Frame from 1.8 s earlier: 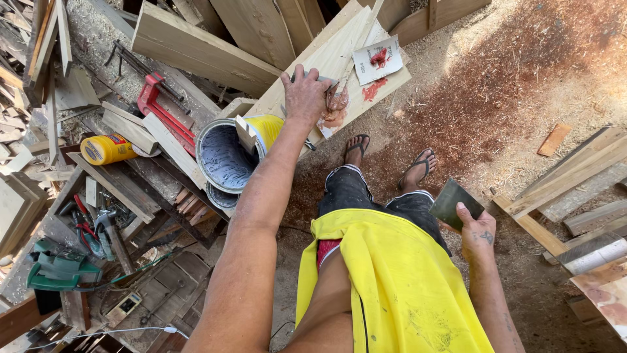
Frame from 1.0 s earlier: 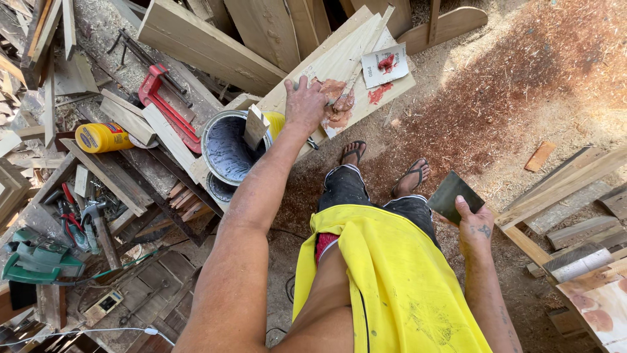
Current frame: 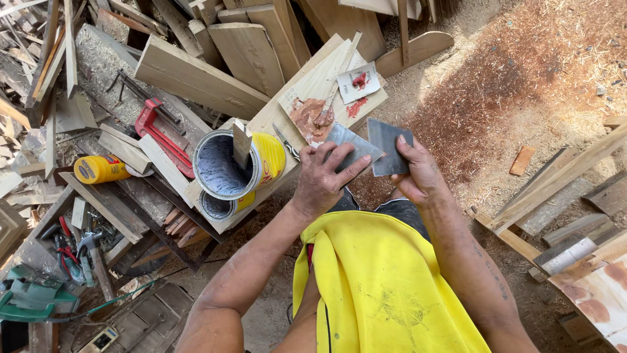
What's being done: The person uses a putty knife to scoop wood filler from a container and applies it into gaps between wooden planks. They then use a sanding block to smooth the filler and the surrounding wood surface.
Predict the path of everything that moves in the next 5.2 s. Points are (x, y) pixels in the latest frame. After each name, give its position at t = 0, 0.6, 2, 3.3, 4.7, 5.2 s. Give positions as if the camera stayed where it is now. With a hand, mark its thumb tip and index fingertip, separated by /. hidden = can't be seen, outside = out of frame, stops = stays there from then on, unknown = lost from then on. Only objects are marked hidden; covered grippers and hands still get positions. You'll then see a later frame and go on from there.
dark square metal scraper: (389, 148) (461, 197) (438, 207) (447, 206) (458, 204) (473, 202)
gray square metal scraper: (353, 149) (317, 78) (332, 80) (416, 188) (438, 182) (465, 203)
left hand: (344, 175)/(367, 161) (325, 93)/(336, 79) (327, 89)/(329, 75) (405, 208)/(432, 197) (418, 207)/(448, 192) (436, 220)/(477, 213)
right hand: (402, 137)/(391, 132) (478, 195)/(468, 188) (455, 206)/(446, 198) (457, 200)/(454, 192) (467, 201)/(465, 196) (483, 201)/(483, 195)

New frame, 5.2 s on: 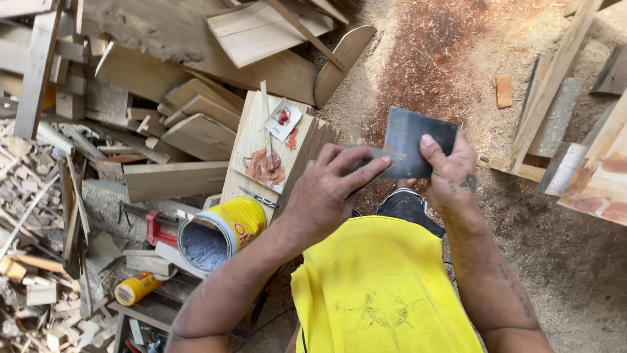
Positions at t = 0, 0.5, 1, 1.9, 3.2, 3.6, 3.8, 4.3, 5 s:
dark square metal scraper: (419, 144) (425, 146) (414, 148) (436, 139) (426, 146) (425, 136) (417, 133) (394, 154) (390, 124)
gray square metal scraper: (377, 158) (359, 157) (375, 145) (379, 150) (352, 144) (374, 177) (385, 157) (341, 170) (429, 172)
left hand: (361, 189)/(391, 162) (353, 194)/(379, 165) (366, 183)/(386, 157) (379, 184)/(402, 163) (338, 182)/(370, 150) (346, 200)/(392, 188) (381, 194)/(404, 175) (338, 167)/(348, 156) (406, 215)/(398, 189)
right hand: (426, 138)/(429, 130) (430, 139)/(432, 130) (419, 139)/(422, 131) (439, 137)/(446, 120) (433, 132)/(431, 127) (433, 129)/(434, 124) (425, 136)/(421, 129) (406, 139)/(392, 135) (412, 124)/(392, 123)

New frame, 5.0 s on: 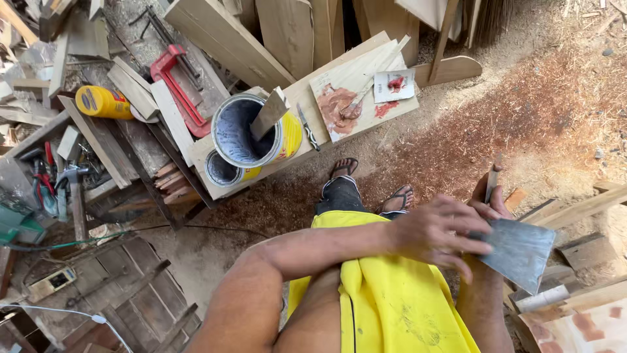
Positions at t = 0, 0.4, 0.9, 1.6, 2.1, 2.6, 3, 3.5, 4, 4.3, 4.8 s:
dark square metal scraper: (491, 183) (447, 171) (498, 343) outside outside outside outside outside outside stops
gray square metal scraper: (516, 251) (452, 234) outside outside outside outside outside outside outside stops
small narrow-bladed knife: (308, 128) hidden hidden outside outside outside outside outside outside outside outside
left hand: (459, 267)/(474, 245) (265, 120)/(266, 124) (402, 190)/(398, 188) outside outside outside outside outside outside outside outside
right hand: (507, 196)/(498, 186) (462, 187)/(445, 180) outside/(491, 342) outside outside outside outside outside outside outside outside

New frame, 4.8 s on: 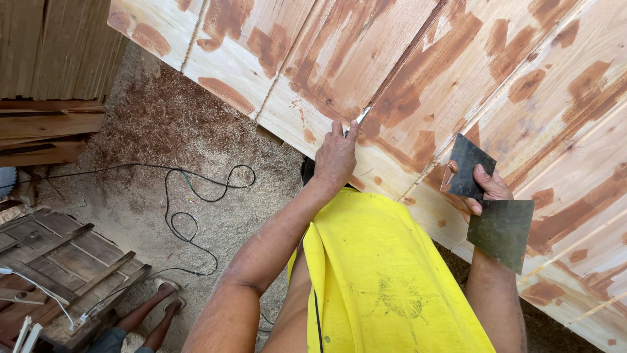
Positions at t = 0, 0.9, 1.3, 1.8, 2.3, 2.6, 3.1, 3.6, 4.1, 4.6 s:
dark square metal scraper: (468, 168) (470, 167) (469, 163) (460, 164) (441, 156) (425, 155) (423, 156) (431, 153) (441, 150) (436, 153)
gray square metal scraper: (502, 231) (503, 231) (503, 227) (495, 227) (477, 211) (469, 203) (475, 202) (478, 205) (489, 207) (487, 209)
small narrow-bladed knife: (359, 119) (366, 108) (353, 128) (369, 109) (352, 149) (389, 169) (375, 172) (398, 167) (393, 157) (394, 163)
left hand: (346, 147)/(353, 121) (356, 135)/(360, 109) (343, 153)/(346, 129) (359, 137)/(365, 112) (335, 173)/(349, 151) (357, 181)/(383, 167) (353, 186)/(384, 177) (358, 179)/(394, 170) (353, 171)/(387, 157) (367, 168)/(389, 158)
right hand: (481, 167)/(471, 158) (482, 165)/(470, 156) (482, 164)/(469, 156) (473, 162)/(462, 156) (451, 151)/(438, 149) (434, 146)/(425, 147) (433, 144)/(427, 149) (440, 142)/(428, 149) (454, 143)/(439, 151) (446, 142)/(435, 148)

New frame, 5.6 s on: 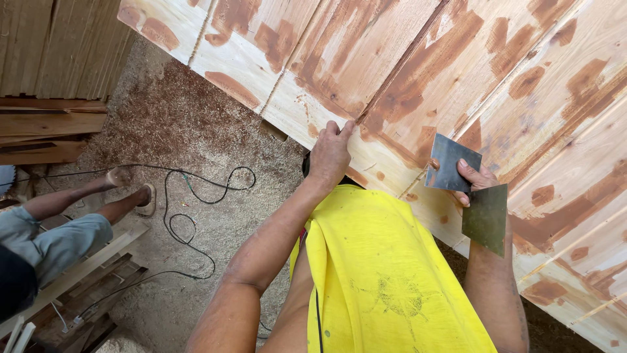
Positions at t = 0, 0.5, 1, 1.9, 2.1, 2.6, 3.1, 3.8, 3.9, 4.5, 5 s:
dark square metal scraper: (453, 165) (453, 162) (452, 164) (452, 166) (450, 164) (462, 163) (471, 166) (469, 166) (469, 169) (482, 167) (472, 168)
gray square metal scraper: (486, 218) (486, 216) (485, 218) (486, 222) (484, 219) (495, 220) (503, 224) (500, 226) (499, 228) (509, 232) (495, 231)
small narrow-bladed knife: (356, 122) (347, 131) (356, 121) (339, 142) (342, 138) (334, 149) (348, 123) (350, 128) (339, 143) (336, 122) (306, 143)
left hand: (341, 145)/(351, 121) (339, 159)/(343, 134) (345, 147)/(351, 123) (335, 163)/(338, 143) (334, 167)/(338, 145) (324, 173)/(331, 152) (333, 142)/(344, 124) (339, 155)/(343, 132) (332, 164)/(335, 144) (330, 131)/(328, 122) (298, 152)/(298, 145)
right hand: (463, 161)/(461, 161) (463, 161)/(457, 162) (461, 161)/(454, 161) (462, 162)/(456, 163) (461, 162)/(454, 163) (473, 163)/(464, 160) (483, 165)/(472, 162) (481, 166)/(470, 162) (482, 167)/(469, 161) (497, 168)/(483, 166) (486, 168)/(481, 169)

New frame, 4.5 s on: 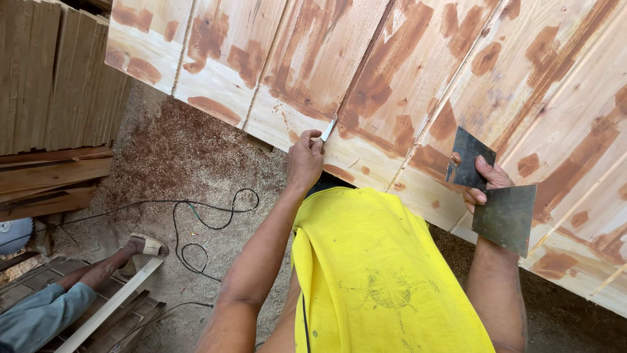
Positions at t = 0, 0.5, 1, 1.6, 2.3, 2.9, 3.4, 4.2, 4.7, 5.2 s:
dark square metal scraper: (470, 159) (461, 161) (409, 170) (415, 204) (624, 274) outside outside outside outside outside
gray square metal scraper: (506, 218) (492, 219) (423, 233) (417, 269) (599, 337) outside outside outside outside outside
small narrow-bladed knife: (325, 133) (299, 156) (265, 60) (353, 115) (522, 133) (578, 133) outside outside outside outside
left hand: (321, 143)/(318, 134) (292, 166)/(292, 160) (257, 86)/(261, 68) (341, 123)/(349, 117) (506, 147)/(518, 132) (554, 143)/(574, 130) outside outside outside outside
right hand: (485, 158)/(471, 158) (474, 159)/(469, 160) (419, 175)/(415, 172) (429, 207)/(415, 201) outside/(622, 276) outside outside outside outside outside

